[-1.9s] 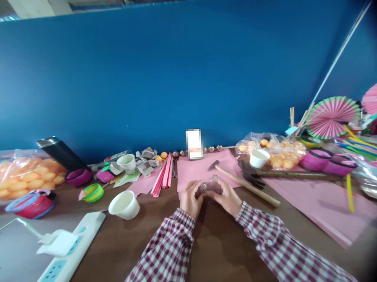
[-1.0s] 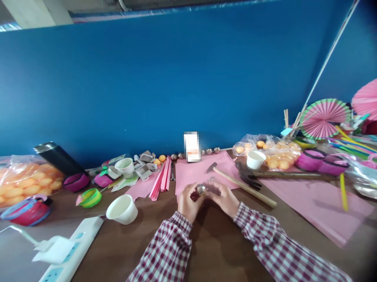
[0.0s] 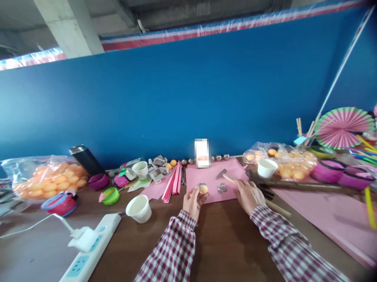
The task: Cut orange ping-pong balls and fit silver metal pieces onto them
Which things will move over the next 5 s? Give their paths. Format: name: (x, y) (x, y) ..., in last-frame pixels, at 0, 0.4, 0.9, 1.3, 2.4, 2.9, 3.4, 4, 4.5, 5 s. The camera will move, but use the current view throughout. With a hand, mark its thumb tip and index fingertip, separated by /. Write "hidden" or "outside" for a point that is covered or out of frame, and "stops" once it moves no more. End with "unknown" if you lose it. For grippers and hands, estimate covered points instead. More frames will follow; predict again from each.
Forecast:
orange ping-pong ball with silver metal studs: (203, 189) (198, 187) stops
small wooden-handled hammer: (243, 187) (242, 186) (228, 191) (228, 193) (228, 192) (228, 192) (229, 190) (227, 193) (229, 191) (230, 191)
left hand: (198, 185)/(201, 186) (196, 184)/(197, 182) stops
right hand: (237, 188)/(235, 181) (245, 186)/(236, 181) (226, 193)/(221, 182) (226, 193)/(221, 182) (226, 194)/(222, 182) (225, 194)/(222, 183) (227, 192)/(223, 181) (224, 194)/(220, 184) (227, 193)/(223, 182) (227, 192)/(223, 181)

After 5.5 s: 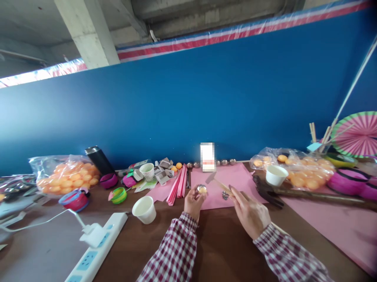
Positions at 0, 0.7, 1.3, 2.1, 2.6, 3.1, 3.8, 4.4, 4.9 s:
orange ping-pong ball with silver metal studs: (201, 190) (201, 191) (200, 189) (208, 193) (211, 194) (212, 195) (211, 194) (212, 196) (214, 196)
small wooden-handled hammer: (235, 196) (233, 200) (249, 190) (257, 198) stops
left hand: (205, 191)/(200, 184) (203, 190)/(202, 186) (201, 188)/(201, 188) (212, 194)/(207, 189) (215, 197)/(210, 190) (216, 197)/(210, 190) (215, 196)/(210, 190) (215, 198)/(211, 190) (218, 200)/(214, 190)
right hand: (233, 198)/(229, 186) (232, 199)/(228, 187) (247, 191)/(240, 179) (237, 192)/(234, 194) (235, 193)/(233, 193) unknown

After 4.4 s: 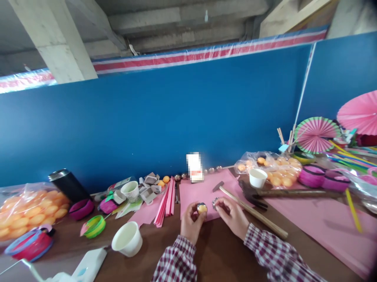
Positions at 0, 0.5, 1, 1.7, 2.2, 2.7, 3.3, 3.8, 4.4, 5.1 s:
left hand: (205, 212)/(201, 203) (208, 213)/(204, 203) (211, 216)/(206, 204) (211, 217)/(208, 205) (211, 217)/(208, 205) (211, 217)/(208, 205) (211, 218)/(207, 206) (210, 219)/(209, 207) (209, 219)/(209, 206) (209, 214)/(206, 204)
right hand: (218, 206)/(216, 208) (214, 210)/(213, 209) (213, 213)/(214, 215) (213, 213)/(213, 219) (213, 213)/(212, 217) (213, 214)/(212, 218) (213, 214)/(211, 219) (212, 216)/(213, 219) (212, 216)/(207, 207) (212, 214)/(209, 205)

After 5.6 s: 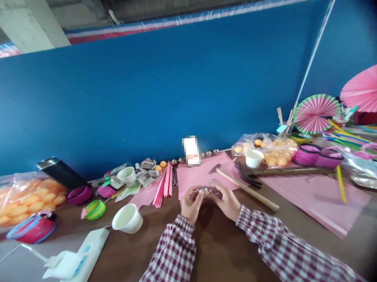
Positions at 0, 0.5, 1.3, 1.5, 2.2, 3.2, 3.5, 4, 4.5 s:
orange ping-pong ball with silver metal studs: (204, 192) (206, 194) (189, 189) (191, 189) (189, 190) (187, 190) (188, 190) (190, 189) (198, 192)
small wooden-handled hammer: (240, 184) (240, 184) (234, 181) (232, 180) (219, 194) (220, 190) (220, 189) (238, 182) (239, 185)
left hand: (202, 191)/(202, 186) (202, 192)/(202, 188) (195, 188)/(190, 183) (197, 191)/(190, 182) (194, 191)/(189, 184) (193, 193)/(186, 184) (192, 194)/(187, 184) (195, 192)/(189, 183) (203, 195)/(198, 185)

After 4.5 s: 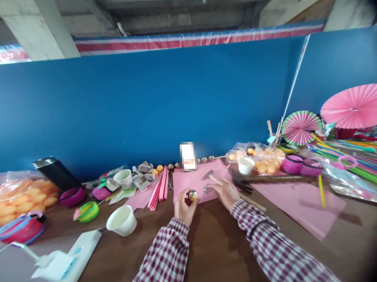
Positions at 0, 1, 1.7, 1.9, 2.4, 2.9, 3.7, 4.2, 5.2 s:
right hand: (214, 188)/(209, 186) (213, 187)/(211, 187) (203, 196)/(202, 198) (203, 196)/(203, 198) (202, 196)/(202, 199) (202, 196)/(202, 200) (202, 198)/(203, 200) (202, 198)/(205, 197) (203, 195)/(203, 194)

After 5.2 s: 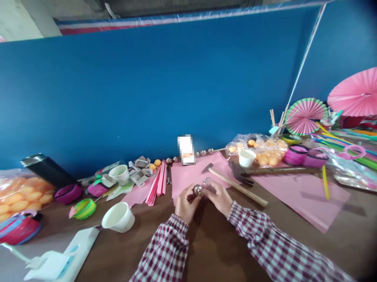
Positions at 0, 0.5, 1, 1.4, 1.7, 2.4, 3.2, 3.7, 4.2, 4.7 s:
orange ping-pong ball with silver metal studs: (198, 190) (197, 190) (199, 192) (198, 195) (198, 196) (197, 195) (194, 191) (186, 187) (180, 185) (180, 185)
small wooden-handled hammer: (231, 183) (231, 183) (231, 183) (231, 183) (231, 183) (231, 183) (231, 183) (228, 181) (214, 183) (210, 187)
left hand: (201, 196)/(197, 183) (197, 191)/(196, 184) (198, 192)/(199, 183) (199, 191)/(199, 185) (199, 191)/(199, 187) (198, 191)/(198, 187) (193, 187)/(192, 184) (190, 190)/(185, 181) (181, 185)/(178, 180) (185, 186)/(181, 181)
right hand: (202, 190)/(202, 189) (202, 190)/(201, 187) (203, 189)/(202, 188) (205, 193)/(200, 190) (205, 195)/(202, 193) (203, 194)/(199, 192) (209, 188)/(202, 180) (227, 179)/(220, 175) (213, 183)/(211, 177) (208, 190)/(204, 180)

